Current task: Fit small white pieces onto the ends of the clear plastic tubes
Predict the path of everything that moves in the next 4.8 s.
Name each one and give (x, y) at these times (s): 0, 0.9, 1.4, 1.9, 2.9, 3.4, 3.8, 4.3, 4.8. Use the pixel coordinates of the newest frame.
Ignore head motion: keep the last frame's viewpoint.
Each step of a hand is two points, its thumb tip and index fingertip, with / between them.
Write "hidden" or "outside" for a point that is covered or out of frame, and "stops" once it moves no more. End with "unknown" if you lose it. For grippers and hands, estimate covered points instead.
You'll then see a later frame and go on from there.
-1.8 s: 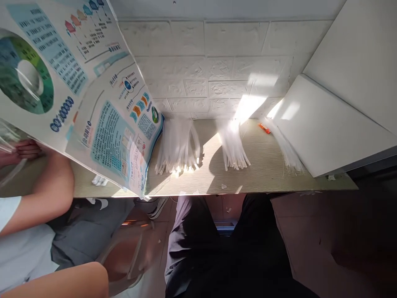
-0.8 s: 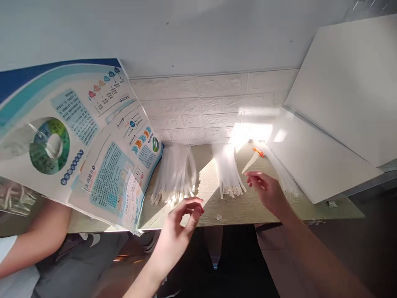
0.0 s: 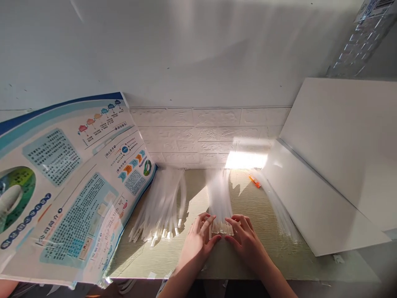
clear plastic tube of fibers: hidden hidden hidden (166, 210) (210, 208) (210, 211) (210, 216) stops
left hand: (216, 235)/(216, 218) (154, 232)/(151, 233) (155, 232)/(157, 233) (155, 227)/(156, 221) (213, 229)/(219, 222) (215, 231)/(217, 228) (197, 228)/(199, 225) (180, 221)/(176, 223) (171, 218)/(170, 218)
right hand: (229, 236)/(226, 220) (236, 232)/(234, 225) (236, 231)/(234, 226) (236, 228)/(232, 227) (234, 226)/(230, 229) stops

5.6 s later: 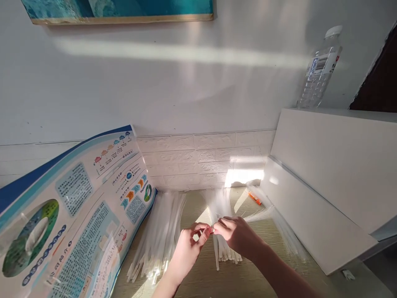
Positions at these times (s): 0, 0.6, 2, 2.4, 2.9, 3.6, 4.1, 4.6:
clear plastic tube of fibers: (253, 219) (247, 211) (282, 190) (272, 229) (265, 234) (266, 218) (311, 244) outside
left hand: (211, 228)/(215, 233) (215, 210)/(216, 218) (225, 223)/(225, 211) (240, 238)/(237, 218) (241, 245)/(241, 226) (230, 230)/(239, 233) (229, 230)/(234, 228) (271, 246)/(268, 247)
right hand: (218, 229)/(218, 235) (220, 212)/(221, 218) (288, 187)/(279, 202) (311, 212)/(296, 221) (310, 219)/(290, 222) (307, 212)/(291, 215) outside/(370, 248) outside

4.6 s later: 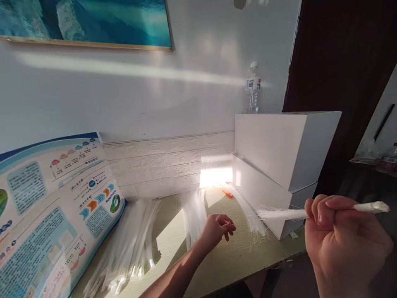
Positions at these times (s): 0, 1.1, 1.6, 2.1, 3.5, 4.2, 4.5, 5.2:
clear plastic tube of fibers: (307, 214) (223, 205) (212, 197) (212, 204) (213, 209) (214, 211) (214, 211) (180, 232)
left hand: (234, 227)/(233, 230) (178, 217)/(180, 207) (179, 209)/(184, 214) (181, 213)/(183, 220) (183, 216)/(181, 221) (179, 221)/(185, 220) (181, 221)/(184, 223) (173, 257)/(177, 261)
right hand: (322, 203)/(332, 215) (196, 207)/(198, 217) (187, 208)/(189, 214) (188, 214)/(191, 220) (190, 214)/(189, 221) (187, 216)/(192, 224) (188, 216)/(191, 225) (187, 248)/(184, 244)

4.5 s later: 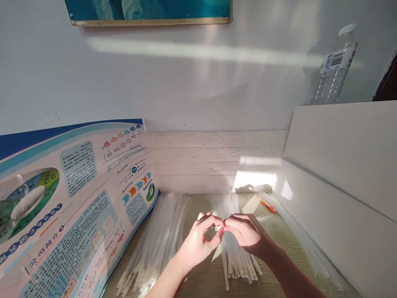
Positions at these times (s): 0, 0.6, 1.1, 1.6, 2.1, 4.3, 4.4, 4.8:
clear plastic tube of fibers: (264, 228) (226, 249) (233, 230) (209, 218) (235, 232) hidden hidden hidden
left hand: (221, 229)/(224, 232) (218, 283)/(226, 294) (235, 288)/(239, 277) (231, 289)/(235, 279) (211, 288)/(221, 281) outside outside (157, 279)/(152, 273)
right hand: (229, 225)/(231, 237) (237, 276)/(232, 268) (237, 270)/(231, 285) (251, 251)/(242, 255) (242, 255)/(242, 263) outside outside outside

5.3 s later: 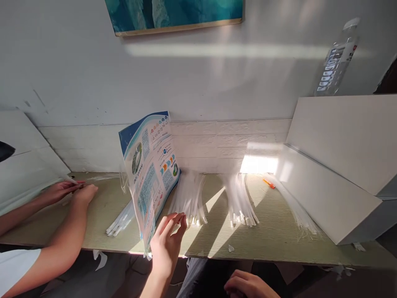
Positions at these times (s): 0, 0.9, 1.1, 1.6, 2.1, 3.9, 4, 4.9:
clear plastic tube of fibers: (189, 197) (262, 182) (261, 180) (257, 183) (255, 185) (257, 184) stops
left hand: (184, 219)/(185, 217) (230, 182)/(233, 186) (230, 185)/(231, 191) (227, 184)/(223, 195) (228, 185)/(226, 195) (226, 188)/(231, 190) (228, 189)/(231, 187) (229, 180)/(230, 188)
right hand: (232, 288)/(223, 285) (237, 182)/(235, 186) (238, 185)/(236, 190) (236, 191)/(232, 194) (232, 192)/(233, 197) (235, 189)/(233, 193) unknown

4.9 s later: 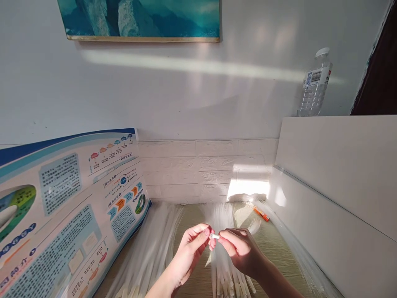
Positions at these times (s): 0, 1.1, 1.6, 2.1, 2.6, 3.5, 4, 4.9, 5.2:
clear plastic tube of fibers: (254, 228) (253, 230) (254, 230) (254, 231) (254, 232) (255, 235) (256, 235) (248, 204) (254, 222)
left hand: (211, 229)/(213, 243) (211, 233)/(214, 238) (213, 234)/(214, 237) (213, 236)/(215, 238) (215, 235)/(213, 234) (209, 246)/(217, 243) (210, 239)/(208, 243) (209, 260)/(216, 254) (214, 253)/(217, 252)
right hand: (223, 239)/(216, 251) (224, 239)/(221, 251) (224, 239)/(225, 251) (224, 240)/(226, 251) (225, 238)/(225, 246) (220, 237)/(221, 249) (217, 237)/(219, 245) (215, 255)/(212, 257) (217, 243)/(219, 260)

